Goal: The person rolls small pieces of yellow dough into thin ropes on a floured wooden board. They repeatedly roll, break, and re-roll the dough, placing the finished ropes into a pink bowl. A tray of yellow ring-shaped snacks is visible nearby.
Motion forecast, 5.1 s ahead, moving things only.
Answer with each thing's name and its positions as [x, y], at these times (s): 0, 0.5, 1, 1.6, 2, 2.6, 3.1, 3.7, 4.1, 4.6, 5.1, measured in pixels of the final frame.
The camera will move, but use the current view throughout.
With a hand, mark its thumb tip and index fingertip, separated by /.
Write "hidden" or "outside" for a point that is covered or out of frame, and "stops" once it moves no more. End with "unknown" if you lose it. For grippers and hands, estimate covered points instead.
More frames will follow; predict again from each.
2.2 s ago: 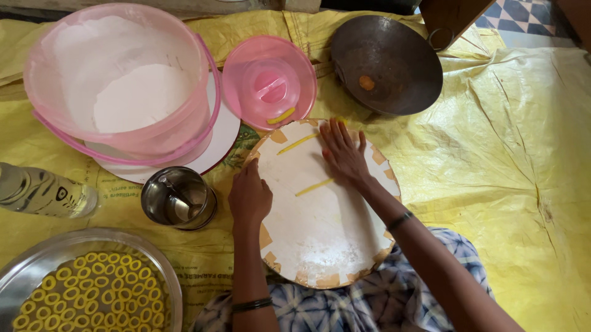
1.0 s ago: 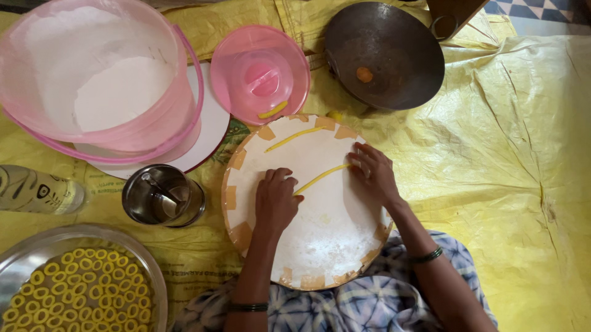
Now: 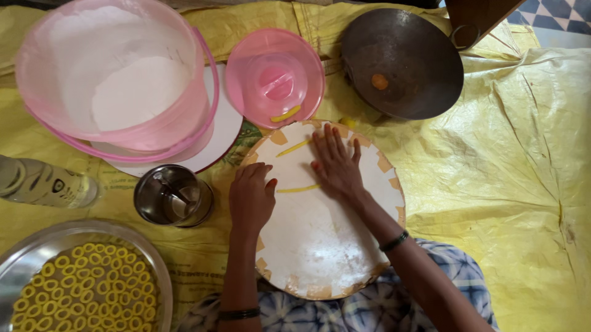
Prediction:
thin yellow dough rope: [310, 188] [319, 206] [315, 177] [320, 186] [323, 181] [322, 196] [322, 200] [322, 196] [324, 214] [321, 198] [317, 182]
left hand: [274, 182]/[269, 169] [273, 181]/[265, 164] [271, 180]/[263, 163] [269, 178]/[261, 159] [262, 172]/[255, 156] [257, 164]/[248, 148] [257, 165]/[248, 148] [250, 165]/[241, 150] [249, 163]/[240, 151] [252, 164]/[242, 151] [256, 167]/[246, 152]
right hand: [314, 161]/[318, 133] [325, 196]/[324, 167] [311, 146]/[313, 119] [307, 178]/[306, 150] [289, 160]/[290, 132] [292, 186]/[291, 166] [270, 185]/[266, 156] [263, 174]/[258, 145] [269, 219]/[260, 190] [297, 182]/[293, 153] [296, 152]/[295, 124]

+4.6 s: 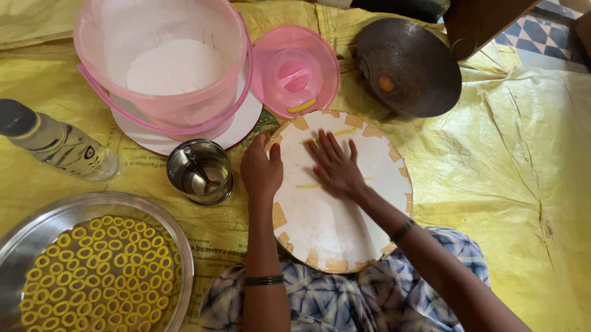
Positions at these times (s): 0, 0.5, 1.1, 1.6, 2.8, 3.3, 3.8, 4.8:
thin yellow dough rope: [334, 183] [330, 169] [338, 191] [338, 181] [342, 174] [345, 189] [339, 165] [345, 177]
left hand: [277, 144]/[267, 132] [279, 148]/[270, 134] [282, 150]/[274, 136] [284, 150]/[275, 137] [286, 153]/[276, 138] [286, 150]/[277, 136] [286, 150]/[276, 135] [311, 206]/[271, 161]
right hand: [313, 167]/[310, 140] [314, 140]/[313, 114] [320, 185]/[316, 157] [339, 159]/[339, 134] [345, 146]/[346, 123] [326, 186]/[322, 159] [314, 139]/[316, 114] [347, 184]/[355, 166]

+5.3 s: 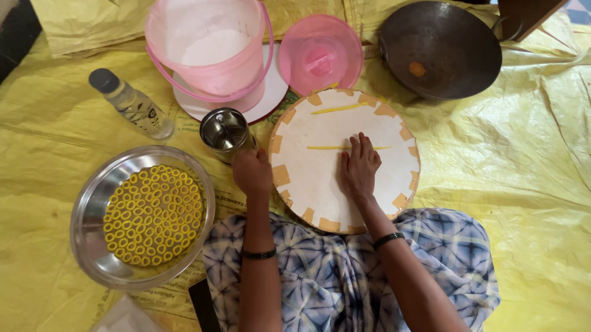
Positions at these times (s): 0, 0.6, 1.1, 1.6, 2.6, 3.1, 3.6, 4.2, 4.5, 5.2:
left hand: [263, 153]/[255, 153] [306, 166]/[267, 140] [271, 161]/[272, 149] [299, 183]/[295, 167] [312, 186]/[289, 167] [270, 167]/[250, 165] [251, 170]/[247, 167] [268, 156]/[241, 138] [255, 156]/[249, 159] [277, 160]/[275, 148]

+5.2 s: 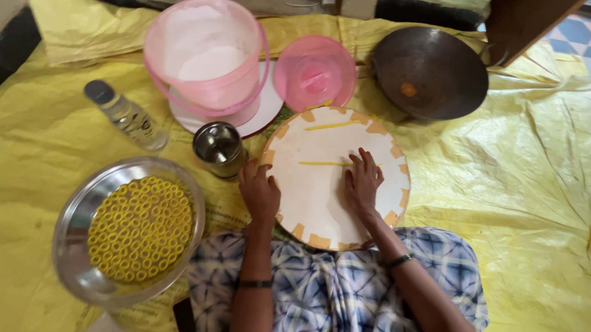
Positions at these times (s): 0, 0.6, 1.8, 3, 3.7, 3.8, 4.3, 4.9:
thin yellow dough rope: [342, 164] [339, 162] [334, 165] [333, 158] [333, 159] [333, 168] [337, 153] [341, 163]
left hand: [272, 178]/[269, 166] [304, 168]/[305, 153] [289, 152]/[291, 141] [270, 135]/[268, 124] [274, 137]/[269, 126] [274, 136]/[271, 126] [278, 139]/[274, 129] [280, 140]/[277, 129]
right hand: [348, 172]/[353, 155] [372, 171]/[371, 162] [357, 165]/[355, 157] [293, 140]/[295, 114] [293, 140]/[292, 115] [291, 167]/[288, 140] [295, 128]/[293, 105] [304, 157]/[302, 132]

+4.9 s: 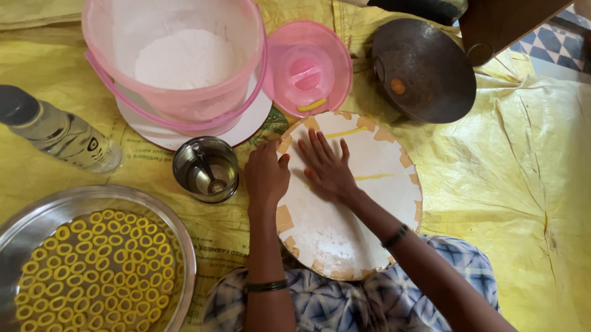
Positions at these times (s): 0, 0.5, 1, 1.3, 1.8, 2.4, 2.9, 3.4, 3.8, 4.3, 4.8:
thin yellow dough rope: [350, 179] [353, 185] [350, 168] [356, 187] [356, 168] [360, 190] [354, 169] [354, 176] [348, 175] [347, 176] [355, 197]
right hand: [305, 171]/[302, 142] [328, 178]/[328, 149] [329, 133]/[333, 107] [348, 175]/[350, 148] [345, 134]/[351, 109] [341, 187]/[339, 159] [307, 153]/[308, 125] [306, 167]/[303, 139] [289, 178]/[287, 147] [286, 174]/[284, 145] [324, 195]/[321, 165]

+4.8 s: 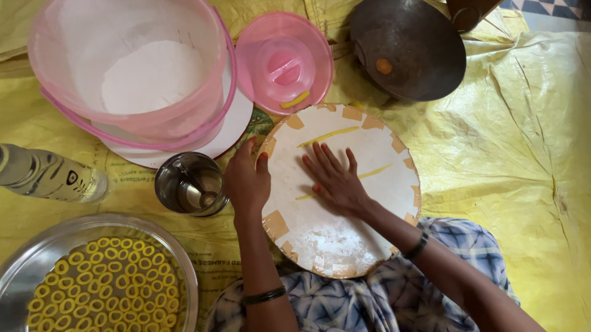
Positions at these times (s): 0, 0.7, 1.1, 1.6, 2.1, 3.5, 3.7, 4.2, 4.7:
thin yellow dough rope: [328, 135] [329, 144] [330, 147] [327, 137] [330, 138] [330, 138] [330, 138] [333, 149] [335, 158]
right hand: [311, 186]/[305, 157] [326, 151]/[325, 122] [332, 159]/[332, 130] [321, 128]/[319, 114] [301, 188]/[291, 159] [322, 185]/[316, 156] [317, 175]/[313, 147] [334, 155]/[332, 126] [329, 161]/[326, 143]

